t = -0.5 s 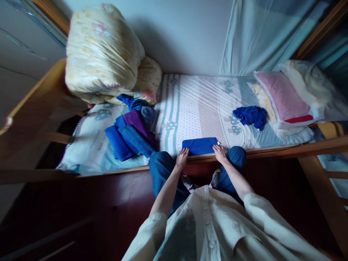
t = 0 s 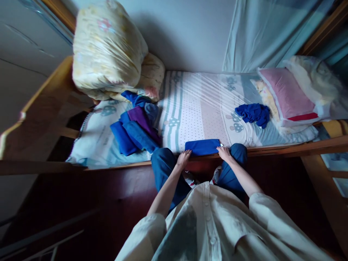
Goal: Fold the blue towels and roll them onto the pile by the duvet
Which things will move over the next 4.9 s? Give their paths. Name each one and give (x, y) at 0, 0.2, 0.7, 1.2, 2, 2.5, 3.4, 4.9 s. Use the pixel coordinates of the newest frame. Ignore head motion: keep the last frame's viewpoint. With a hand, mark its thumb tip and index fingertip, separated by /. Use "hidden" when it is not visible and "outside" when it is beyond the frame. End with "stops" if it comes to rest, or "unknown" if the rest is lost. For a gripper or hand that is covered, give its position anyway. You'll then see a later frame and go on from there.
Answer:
blue towel: (203, 147) (203, 147) (202, 145) (202, 146) (204, 143) (195, 132) (162, 116) (156, 116)
right hand: (219, 151)/(215, 149) (219, 150)/(215, 147) (218, 143)/(219, 144) (216, 143)/(218, 144) (218, 142)/(220, 139) (194, 137)/(195, 124) (144, 116)/(149, 111) (201, 134)/(203, 129)

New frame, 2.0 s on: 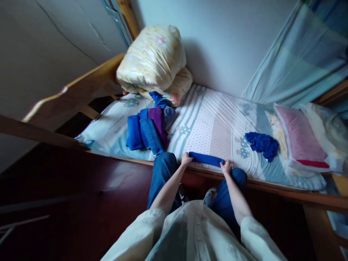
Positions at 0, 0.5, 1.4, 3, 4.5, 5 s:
blue towel: (207, 159) (202, 146) (177, 123) (171, 120) stops
left hand: (193, 157)/(189, 154) (196, 148)/(197, 143) (179, 133)/(175, 128) (181, 146)/(182, 135) (184, 165)/(191, 159) (185, 165)/(191, 159)
right hand: (221, 163)/(224, 161) (201, 152)/(205, 140) (164, 120)/(170, 116) (208, 151)/(211, 146) unknown

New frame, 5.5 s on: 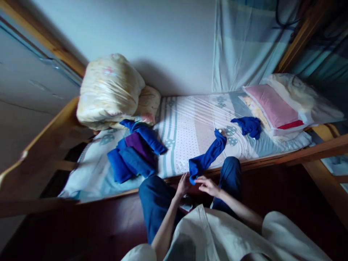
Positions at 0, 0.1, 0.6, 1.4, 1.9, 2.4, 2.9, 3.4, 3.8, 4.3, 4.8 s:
blue towel: (209, 156) (208, 157) (205, 171) (194, 211) outside (139, 225) (180, 205) (206, 190) (206, 144) (202, 141) (206, 148)
left hand: (191, 183)/(190, 172) (190, 190)/(186, 179) (184, 207)/(190, 199) (159, 239)/(166, 237) outside (40, 247)/(38, 246) (92, 230)/(103, 220) (145, 184)/(151, 183) (148, 144)/(152, 142) (163, 162)/(170, 158) (167, 175)/(173, 171)
right hand: (199, 183)/(195, 178) (199, 186)/(194, 181) (187, 217)/(180, 216) (209, 193)/(205, 194) (211, 201)/(212, 204) (239, 165)/(237, 163) (275, 166)/(272, 165) (267, 154)/(271, 159) (259, 127)/(256, 127) (244, 143)/(242, 144) (247, 154)/(245, 155)

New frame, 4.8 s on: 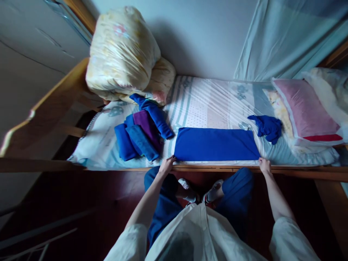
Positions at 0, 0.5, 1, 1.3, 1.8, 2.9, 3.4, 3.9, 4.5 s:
blue towel: (216, 144) (212, 139) stops
left hand: (171, 162)/(178, 159) (195, 149)/(196, 142) (198, 149)/(197, 142) (198, 150)/(198, 142) (199, 149)/(197, 142) (198, 149)/(198, 142) (185, 150)/(187, 143) (205, 146)/(207, 140) (190, 136)/(187, 129)
right hand: (259, 160)/(257, 160) (232, 152)/(230, 146) (200, 148)/(199, 141) (206, 148)/(207, 141) (236, 146)/(239, 140) (201, 147)/(201, 141) stops

